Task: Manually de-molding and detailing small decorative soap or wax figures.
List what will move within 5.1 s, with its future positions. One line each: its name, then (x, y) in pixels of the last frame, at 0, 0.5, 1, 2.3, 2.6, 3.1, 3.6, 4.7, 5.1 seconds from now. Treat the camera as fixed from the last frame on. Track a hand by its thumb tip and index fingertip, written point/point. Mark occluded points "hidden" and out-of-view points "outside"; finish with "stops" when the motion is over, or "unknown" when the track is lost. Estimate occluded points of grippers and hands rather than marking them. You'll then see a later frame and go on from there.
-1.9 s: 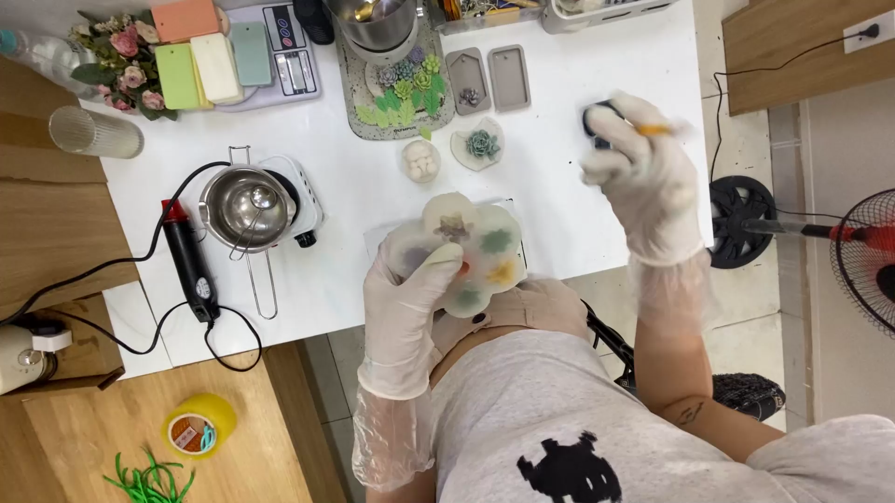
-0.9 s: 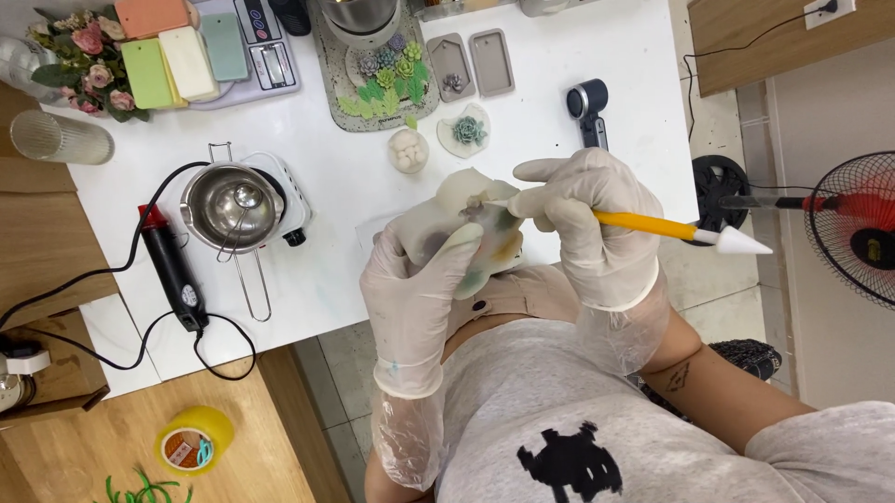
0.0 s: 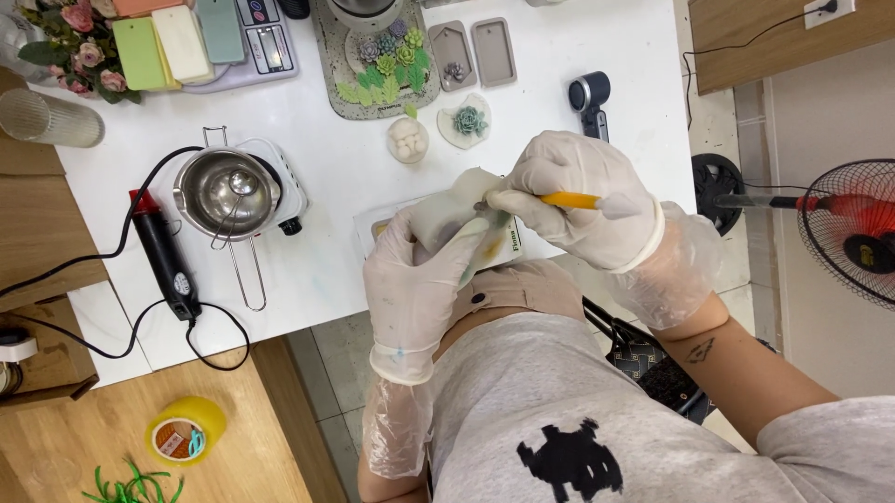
flower-shaped translucent silicone mold: (461, 224) (468, 231) (467, 223) (429, 220) (407, 226) (409, 224) (448, 208) (473, 231) (474, 237)
yellow sculpting tool with white tips: (564, 200) (553, 120) (561, 136) (520, 46) (490, 43) (493, 27) (624, 185) (590, 178) (570, 159)
left hand: (477, 230)/(458, 207) (472, 227)/(457, 206) (468, 217)/(455, 200) (426, 220)/(414, 205) (405, 225)/(395, 215) (406, 225)/(397, 211) (437, 210)/(424, 184) (464, 238)/(450, 206) (466, 241)/(450, 206)
right hand: (495, 198)/(524, 192) (500, 142)/(505, 173) (508, 149)/(505, 173) (475, 66)/(477, 67) (456, 73)/(466, 81) (465, 59)/(475, 75) (539, 187)/(535, 172) (513, 193)/(522, 190) (497, 188)/(505, 185)

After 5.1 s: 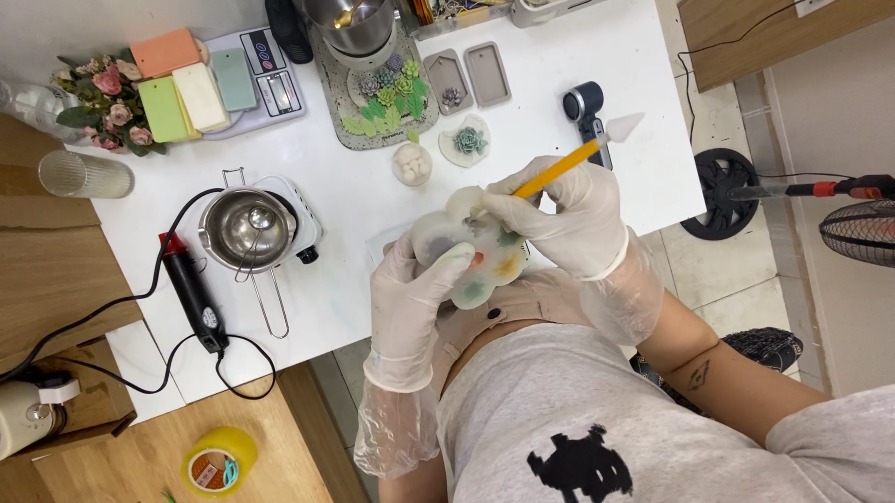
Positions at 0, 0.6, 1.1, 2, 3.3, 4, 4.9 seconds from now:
flower-shaped translucent silicone mold: (471, 249) (473, 246) (466, 237) (450, 227) (416, 252) (454, 241) (462, 250)
yellow sculpting tool with white tips: (554, 170) (542, 136) (553, 161) (488, 246) (459, 88) (563, 216) (547, 208)
left hand: (464, 253)/(448, 222) (462, 245)/(456, 223) (456, 231)/(449, 213) (435, 215)/(439, 201) (394, 248)/(396, 232) (437, 240)/(430, 222) (445, 248)/(440, 229)
right hand: (489, 202)/(496, 199) (493, 176)/(503, 190) (500, 183)/(497, 184) (465, 238)/(461, 217) (451, 92)/(449, 91) (507, 217)/(503, 215) (493, 225)/(496, 222)

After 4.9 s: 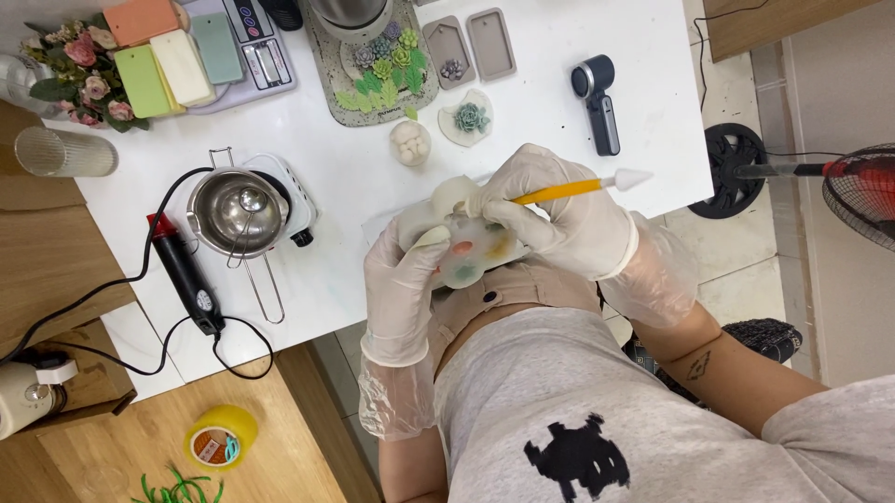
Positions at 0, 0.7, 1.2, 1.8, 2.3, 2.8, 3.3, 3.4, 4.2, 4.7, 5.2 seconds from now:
flower-shaped translucent silicone mold: (460, 236) (456, 240) (459, 251) (466, 239) (463, 237) (469, 228) (471, 228) (471, 228) (449, 220) (399, 231) (391, 238)
yellow sculpting tool with white tips: (552, 193) (550, 168) (556, 160) (560, 158) (568, 154) (526, 219) (504, 210) (506, 209) (537, 165) (450, 79) (451, 86)
left hand: (441, 234)/(436, 212) (434, 235)/(435, 212) (438, 247)/(438, 221) (442, 235)/(442, 210) (438, 233)/(442, 207) (449, 219)/(452, 198) (458, 215)/(460, 203) (456, 214)/(458, 202) (436, 208)/(433, 196) (371, 225)/(373, 213) (361, 236)/(363, 221)
right hand: (493, 211)/(497, 207) (497, 200)/(496, 209) (503, 201)/(509, 219) (505, 192)/(500, 204) (516, 181)/(514, 193) (478, 209)/(488, 184) (472, 206)/(483, 178) (475, 207)/(483, 180) (495, 165)/(505, 138) (447, 75)/(443, 60) (457, 81)/(451, 67)

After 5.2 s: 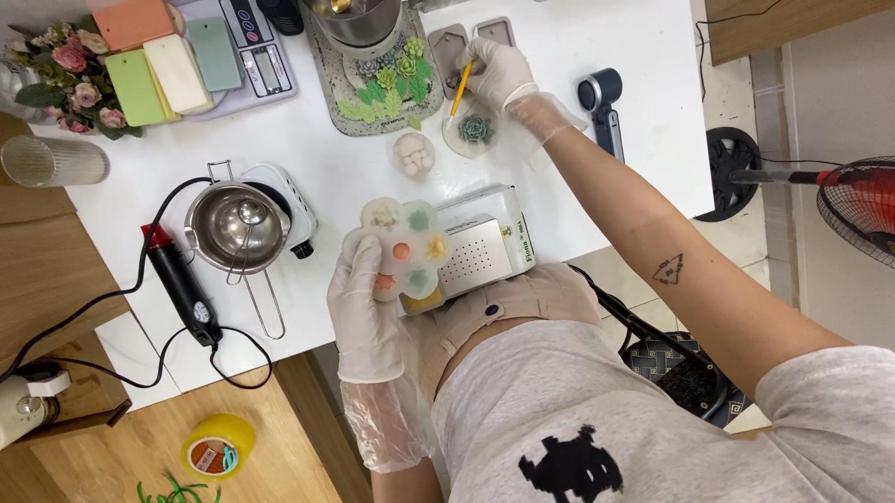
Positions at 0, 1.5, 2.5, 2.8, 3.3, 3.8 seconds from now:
flower-shaped translucent silicone mold: (400, 250) (386, 283) (398, 267) (400, 266) (401, 266) (408, 261)
yellow sculpting tool with white tips: (461, 87) (436, 130) (435, 132) (432, 129) (433, 129) (460, 110)
left hand: (370, 248)/(371, 231) (359, 287)/(357, 274) (375, 268)/(372, 258) (376, 267)/(373, 257) (378, 268)/(375, 258) (385, 260)/(383, 249)
right hand: (468, 81)/(462, 66) (432, 128)/(426, 124) (433, 130)/(427, 128) (430, 130)/(422, 129) (437, 133)/(427, 126) (451, 129)/(458, 117)

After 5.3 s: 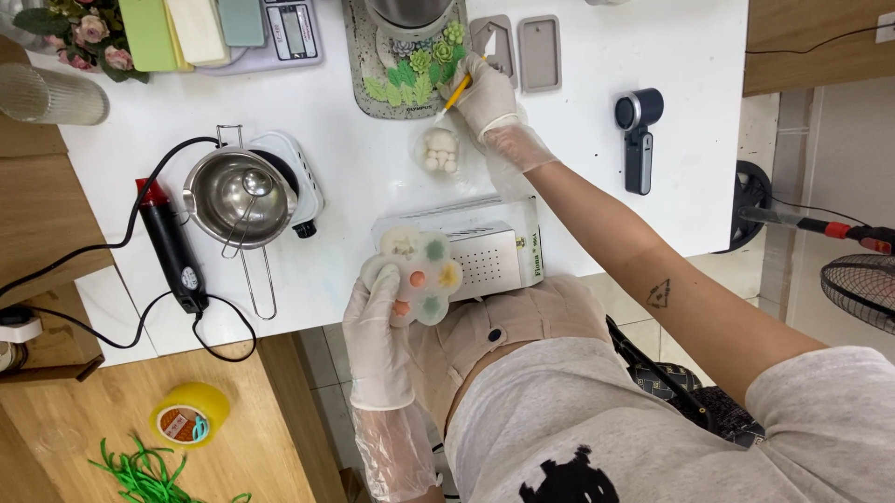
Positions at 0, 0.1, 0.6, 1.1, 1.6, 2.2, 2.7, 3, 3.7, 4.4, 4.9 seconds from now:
flower-shaped translucent silicone mold: (415, 277) (413, 277) (413, 278) (413, 278) (415, 279) (432, 242) (531, 271) (540, 275) (539, 275) (525, 281) (518, 285)
yellow sculpting tool with white tips: (460, 88) (460, 88) (458, 88) (461, 90) (461, 109) (634, 190) (716, 302) (702, 297) (657, 290) (678, 259) (627, 338)
left hand: (390, 274)/(391, 260) (389, 275)/(388, 260) (387, 275)/(387, 262) (389, 275)/(388, 261) (390, 275)/(390, 261) (386, 244)/(398, 209) (497, 243)/(501, 217) (499, 241)/(522, 221) (505, 241)/(530, 225) (484, 251)/(514, 242) (495, 262)/(493, 234)
right hand: (443, 90)/(459, 86) (443, 90)/(457, 85) (438, 96)/(460, 82) (436, 97)/(462, 93) (452, 104)/(456, 96) (633, 160)/(579, 159) (619, 262)/(626, 265) (607, 254)/(613, 271) (572, 241)/(566, 263) (589, 248)/(580, 254) (553, 294)/(584, 288)

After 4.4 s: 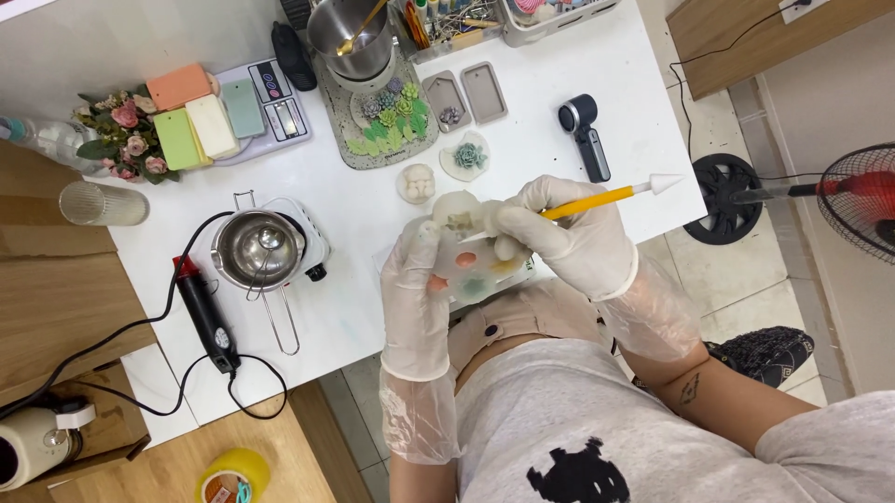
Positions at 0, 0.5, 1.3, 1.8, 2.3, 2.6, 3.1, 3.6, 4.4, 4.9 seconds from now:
flower-shaped translucent silicone mold: (466, 251) (458, 253) (457, 246) (402, 273) (364, 320) (370, 314) (378, 304) (383, 262) (472, 184) (482, 195)
yellow sculpting tool with white tips: (576, 205) (544, 269) (507, 250) (537, 102) (467, 109) (467, 114) (465, 114) (520, 132) (595, 142) (608, 113)
left hand: (424, 230)/(451, 224) (438, 241)/(438, 225) (457, 235)/(451, 225) (357, 259)/(379, 239) (325, 329)/(334, 301) (324, 318)/(338, 296) (331, 304)/(343, 278) (334, 270)/(341, 247) (409, 240)/(426, 162) (448, 209)/(442, 154)
right hand: (507, 214)/(505, 223) (483, 251)/(495, 233) (480, 251)/(485, 239) (508, 96)/(521, 91) (459, 117)/(463, 108) (460, 113)/(461, 112) (458, 123)/(462, 113) (492, 115)/(479, 129) (548, 121)/(533, 115) (572, 79)/(526, 91)

